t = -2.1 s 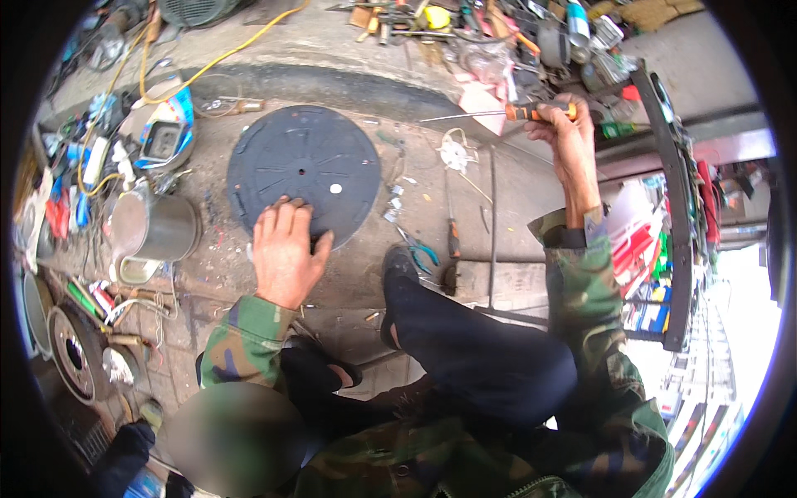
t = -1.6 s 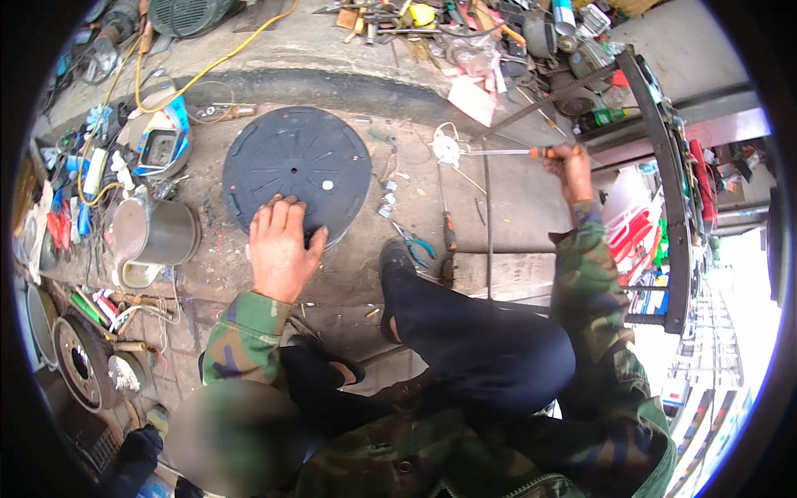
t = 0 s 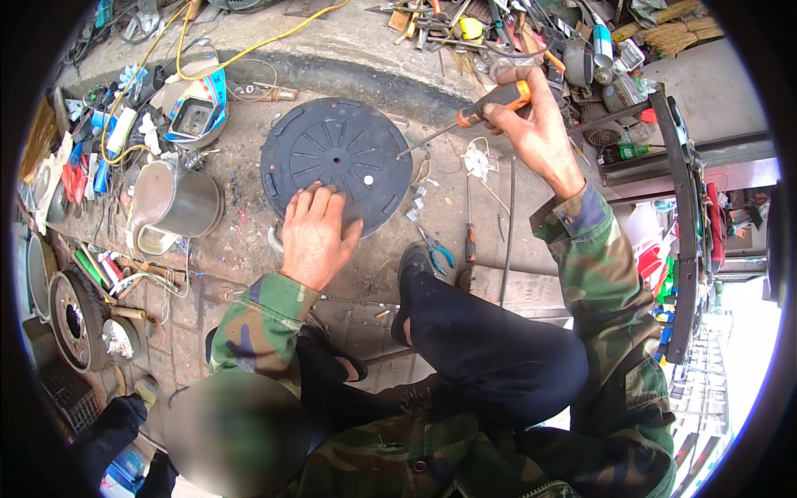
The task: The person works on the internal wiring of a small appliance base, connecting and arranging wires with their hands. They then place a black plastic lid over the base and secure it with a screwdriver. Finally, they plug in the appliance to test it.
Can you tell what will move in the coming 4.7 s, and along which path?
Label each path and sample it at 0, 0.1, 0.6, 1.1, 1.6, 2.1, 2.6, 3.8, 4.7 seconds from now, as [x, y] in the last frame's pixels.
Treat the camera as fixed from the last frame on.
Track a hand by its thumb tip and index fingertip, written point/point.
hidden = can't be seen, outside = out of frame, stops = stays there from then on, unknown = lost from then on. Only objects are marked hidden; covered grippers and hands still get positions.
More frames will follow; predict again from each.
orange and black screwdriver: [466, 118] [465, 119] [465, 118] [444, 132] [435, 125] [444, 126] [443, 120] stops
right hand: [487, 109]/[498, 84] [486, 108]/[499, 83] [486, 109]/[498, 84] [470, 136]/[464, 103] [447, 114]/[463, 92] [451, 112]/[472, 83] [449, 107]/[468, 68] [444, 95]/[468, 70] [443, 94]/[465, 64]

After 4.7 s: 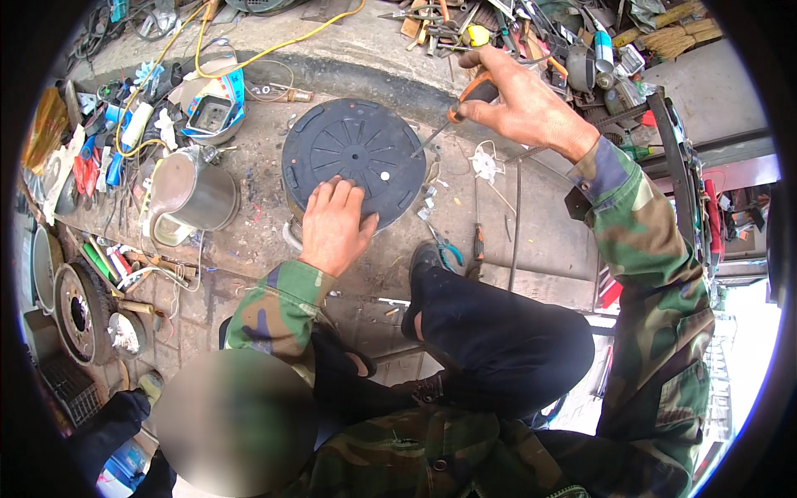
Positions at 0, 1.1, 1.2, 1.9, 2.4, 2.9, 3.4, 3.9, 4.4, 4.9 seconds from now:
orange and black screwdriver: [456, 115] [458, 115] [454, 116] [458, 116] [454, 117] [451, 113] [411, 181] [408, 180] [414, 168] [415, 170]
left hand: [369, 218]/[360, 191] [371, 218]/[360, 193] [371, 218]/[360, 193] [370, 219]/[361, 190] [369, 219]/[359, 190] [360, 227]/[353, 190] [355, 237]/[358, 206] stops
right hand: [457, 95]/[476, 69] [458, 93]/[493, 74] [456, 95]/[489, 76] [460, 98]/[485, 72] [460, 101]/[479, 73] [471, 98]/[481, 72] [428, 175]/[438, 139] [429, 169]/[436, 135] [432, 153]/[442, 124] [434, 159]/[441, 127]

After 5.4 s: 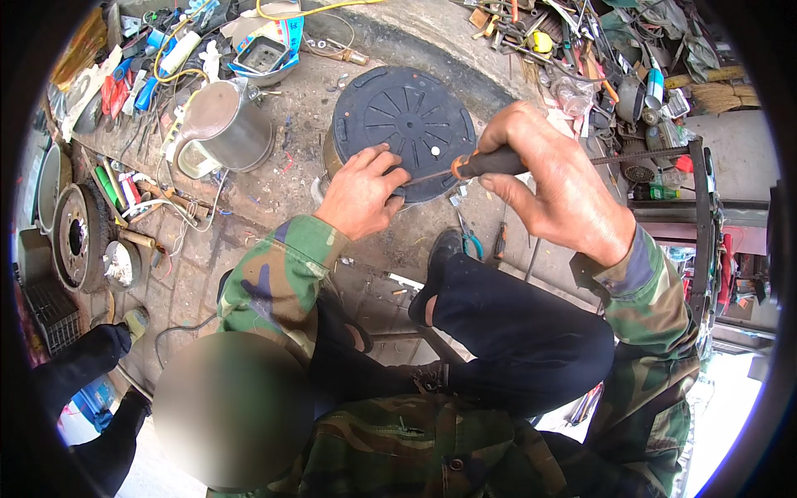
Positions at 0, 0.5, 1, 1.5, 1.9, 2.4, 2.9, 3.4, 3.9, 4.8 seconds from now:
orange and black screwdriver: [463, 168] [445, 169] [451, 157] [448, 156] [454, 155] [457, 156] [454, 154] [460, 155] [458, 150] [453, 156]
right hand: [496, 177]/[496, 145] [483, 178]/[467, 159] [476, 148]/[494, 114] [448, 151]/[475, 105] [452, 141]/[487, 105] [467, 144]/[494, 111] [458, 142]/[489, 107] [477, 145]/[499, 107] [463, 142]/[490, 90] [458, 142]/[478, 101]

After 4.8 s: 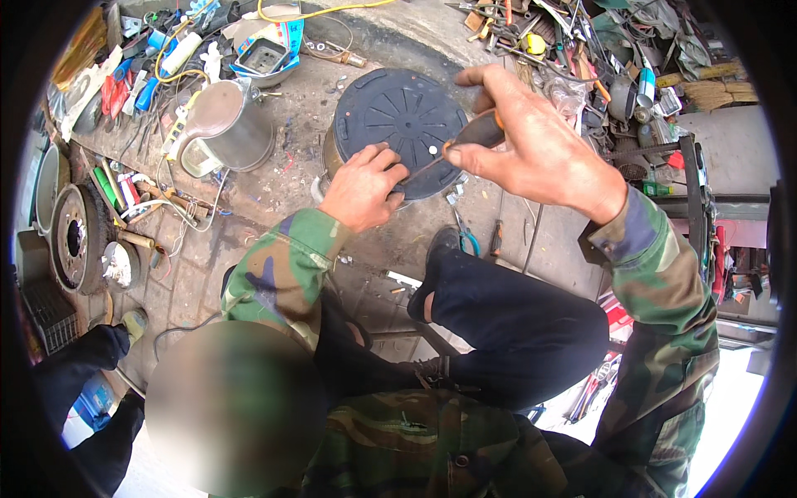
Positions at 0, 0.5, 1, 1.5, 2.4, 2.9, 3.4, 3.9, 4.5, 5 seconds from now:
orange and black screwdriver: [452, 151] [456, 146] [449, 147] [457, 147] [449, 149] [451, 148] [447, 144] [467, 94] [384, 66] [383, 67]
right hand: [456, 137]/[475, 99] [466, 129]/[501, 105] [461, 136]/[491, 109] [466, 133]/[488, 98] [447, 137]/[477, 103] [463, 135]/[482, 99] [454, 137]/[474, 93] [478, 71]/[503, 49] [390, 48]/[408, 24] [388, 49]/[405, 27]

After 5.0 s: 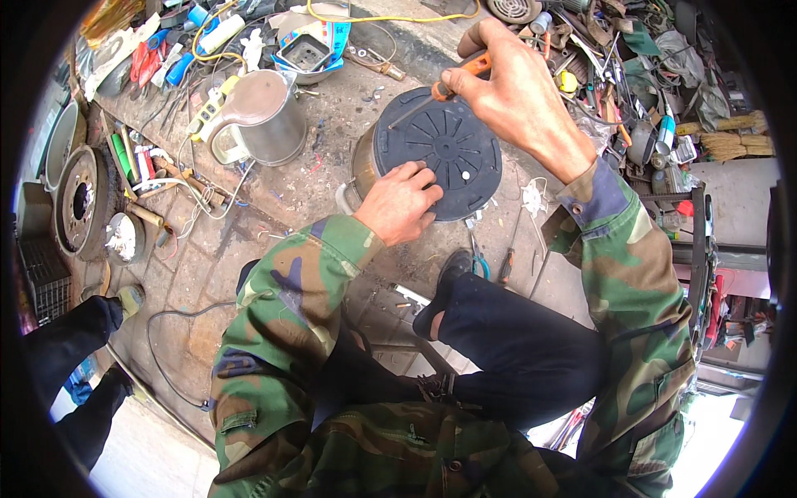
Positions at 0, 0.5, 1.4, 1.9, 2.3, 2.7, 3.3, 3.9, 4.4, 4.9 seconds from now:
right hand: [451, 75]/[468, 56] [443, 65]/[444, 35] [439, 49]/[470, 25] [450, 53]/[485, 40] [438, 57]/[483, 38] [441, 59]/[475, 39] [441, 49]/[485, 32] [437, 57]/[472, 27] [449, 54]/[482, 35] [426, 49]/[462, 28]

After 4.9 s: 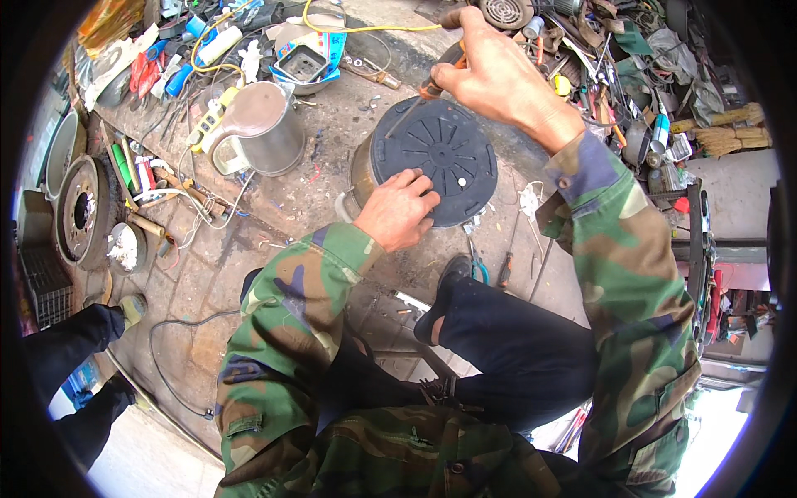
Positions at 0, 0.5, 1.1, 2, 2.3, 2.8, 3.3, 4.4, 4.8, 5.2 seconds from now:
orange and black screwdriver: [430, 90] [431, 90] [439, 89] [504, 76] [501, 77] [497, 74] [501, 78] [510, 247] [534, 242] [534, 242]
electric pot with round black plastic base cover: [433, 159] [433, 159] [433, 159] [433, 159] [433, 159] [433, 159] [433, 159] [375, 169] [365, 174] [372, 170]
left hand: [423, 224]/[433, 202] [423, 223]/[433, 202] [422, 223]/[431, 202] [422, 223]/[431, 202] [422, 223]/[432, 203] [421, 223]/[431, 202] [419, 221]/[429, 201] [314, 209]/[315, 213] [333, 217]/[327, 220] [311, 222]/[303, 201]
right hand: [419, 60]/[454, 37] [428, 64]/[467, 39] [435, 74]/[468, 42] [508, 58]/[529, 48] [505, 61]/[524, 48] [503, 66]/[510, 46] [502, 76]/[523, 53] [509, 266]/[517, 262] [475, 220]/[481, 205] [471, 182]/[469, 179]

